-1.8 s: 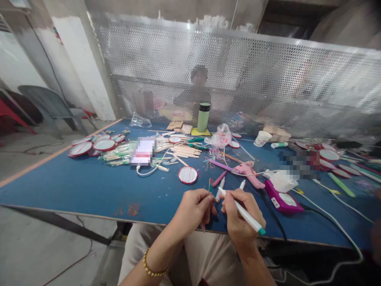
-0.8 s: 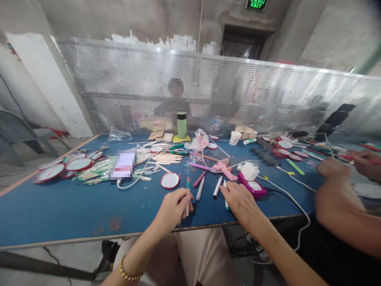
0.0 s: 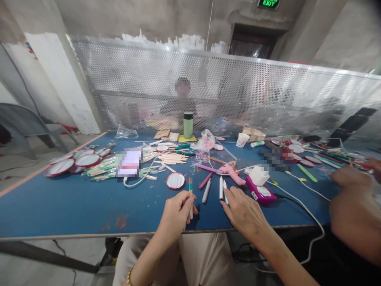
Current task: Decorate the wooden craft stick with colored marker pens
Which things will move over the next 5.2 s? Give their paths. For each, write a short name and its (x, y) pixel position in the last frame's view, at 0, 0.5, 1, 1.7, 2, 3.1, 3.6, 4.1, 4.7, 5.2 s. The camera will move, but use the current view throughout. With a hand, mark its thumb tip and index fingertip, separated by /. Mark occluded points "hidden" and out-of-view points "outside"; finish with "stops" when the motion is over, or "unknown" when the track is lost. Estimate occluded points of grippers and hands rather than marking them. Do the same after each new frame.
white marker with teal end: (226, 192) (225, 183) (226, 187) stops
pink marker: (205, 180) (205, 180) (205, 180) (205, 180) (202, 183) (211, 202) (209, 201) (206, 201) stops
left hand: (196, 196)/(196, 203) (197, 196)/(196, 201) (197, 197)/(196, 201) (197, 198)/(197, 201) (197, 197)/(197, 201) (198, 196)/(197, 210) stops
right hand: (223, 198)/(224, 195) (226, 186)/(227, 191) (226, 170)/(223, 173) (210, 178)/(210, 182) (204, 178)/(206, 183) (208, 194)/(205, 194) (205, 195)/(201, 199) stops

